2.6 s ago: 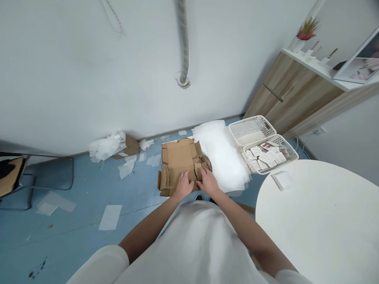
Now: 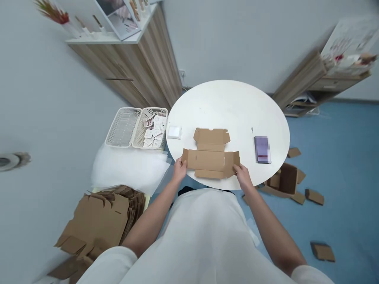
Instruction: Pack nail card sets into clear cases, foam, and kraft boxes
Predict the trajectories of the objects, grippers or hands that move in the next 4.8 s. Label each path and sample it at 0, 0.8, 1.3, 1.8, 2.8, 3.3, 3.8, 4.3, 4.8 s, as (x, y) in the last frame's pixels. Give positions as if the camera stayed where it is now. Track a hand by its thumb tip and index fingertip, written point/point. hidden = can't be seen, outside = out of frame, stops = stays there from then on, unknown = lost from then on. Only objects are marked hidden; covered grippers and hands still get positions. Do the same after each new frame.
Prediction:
left hand: (185, 163)/(186, 158) (202, 166)/(193, 152) (202, 171)/(207, 161) (206, 172)/(206, 149) (190, 164)/(186, 154) (198, 164)/(195, 156) unknown
right hand: (232, 167)/(229, 166) (237, 160)/(241, 150) (224, 143)/(223, 140) (224, 149)/(222, 144) (214, 173)/(215, 153) (209, 177)/(211, 158) (208, 179)/(211, 159) (209, 182)/(210, 161) (209, 182)/(209, 162)

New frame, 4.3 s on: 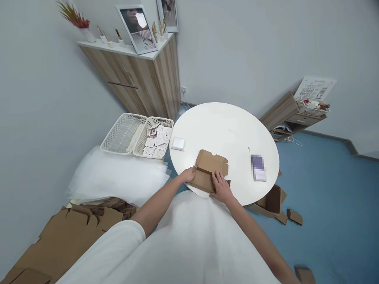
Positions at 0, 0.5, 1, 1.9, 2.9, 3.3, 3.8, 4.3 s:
small kraft mailer box: (208, 173) (209, 174) (210, 174) (212, 175) (220, 171) (224, 165) stops
left hand: (194, 173)/(194, 172) (197, 179)/(195, 172) (198, 192)/(202, 168) (203, 193)/(204, 167) (210, 189)/(211, 164) (214, 181)/(215, 159) (217, 183)/(214, 158) (208, 175)/(199, 154)
right hand: (211, 195)/(213, 174) (211, 196)/(212, 175) (212, 196)/(214, 174) (224, 184)/(223, 183) (228, 183)/(230, 171) (233, 177)/(233, 165) (232, 173)/(233, 165) (236, 167)/(242, 163)

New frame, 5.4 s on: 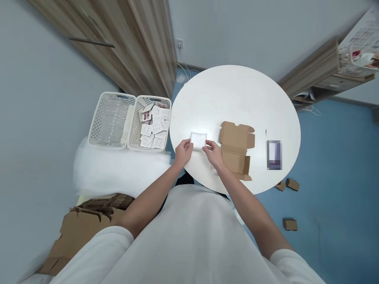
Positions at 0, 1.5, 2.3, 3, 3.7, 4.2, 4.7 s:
small kraft mailer box: (235, 153) (237, 152) (243, 150) (242, 165) (243, 166) (235, 165) (235, 165)
white foam-wrapped nail card case: (198, 141) (232, 159) (232, 159) (232, 159) hidden hidden hidden
left hand: (192, 144)/(191, 140) (224, 134)/(218, 136) (230, 134)/(228, 136) (225, 165)/(228, 147) (228, 161)/(227, 158) (223, 162)/(216, 160) (228, 164)/(219, 161)
right hand: (204, 148)/(206, 142) (258, 143)/(254, 141) (260, 140)/(252, 138) (258, 167)/(254, 153) (257, 175)/(253, 161) (248, 168)/(248, 163) (246, 167)/(246, 162)

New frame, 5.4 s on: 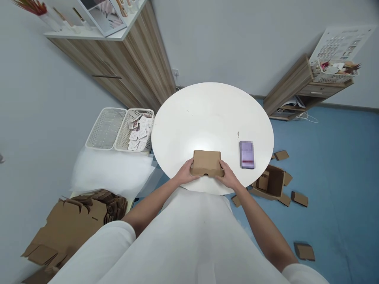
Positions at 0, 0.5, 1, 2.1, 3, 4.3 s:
left hand: (200, 176)/(196, 158) (197, 174)/(195, 157) (198, 173)/(198, 159) (197, 160)/(198, 158) stops
right hand: (217, 176)/(219, 160) (218, 177)/(220, 160) (219, 174)/(219, 159) (225, 162)/(224, 155) (226, 157)/(223, 155) unknown

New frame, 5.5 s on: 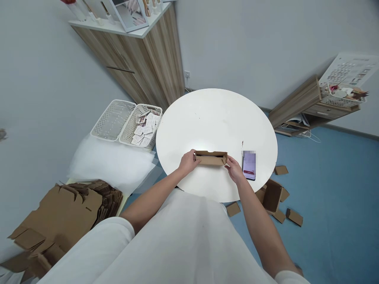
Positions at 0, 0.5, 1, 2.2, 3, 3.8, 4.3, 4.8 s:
right hand: (226, 159)/(224, 157) (230, 164)/(228, 166) (227, 161)/(230, 168) (226, 161)/(226, 163) (229, 157)/(225, 154) (228, 157)/(223, 156) stops

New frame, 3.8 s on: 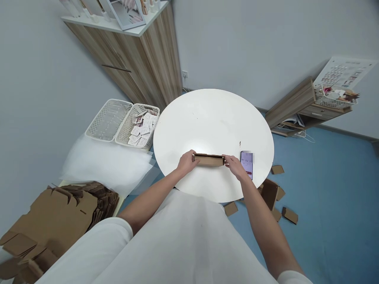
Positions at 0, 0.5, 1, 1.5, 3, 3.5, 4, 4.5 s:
small kraft mailer box: (209, 160) (208, 160) (209, 160) (209, 160) (206, 160) (205, 161) (203, 162) (198, 173)
left hand: (199, 160)/(197, 157) (199, 160)/(197, 157) (199, 160)/(197, 156) (199, 160)/(197, 156) (192, 165)/(191, 159) (194, 168)/(191, 162) (192, 164)/(189, 159) (186, 178)/(186, 168)
right hand: (226, 157)/(221, 157) (226, 157)/(222, 157) (226, 158)/(223, 158) (227, 159)/(224, 157) (223, 158)/(219, 156) (222, 162)/(218, 159) (216, 164)/(216, 159) (208, 187)/(211, 182)

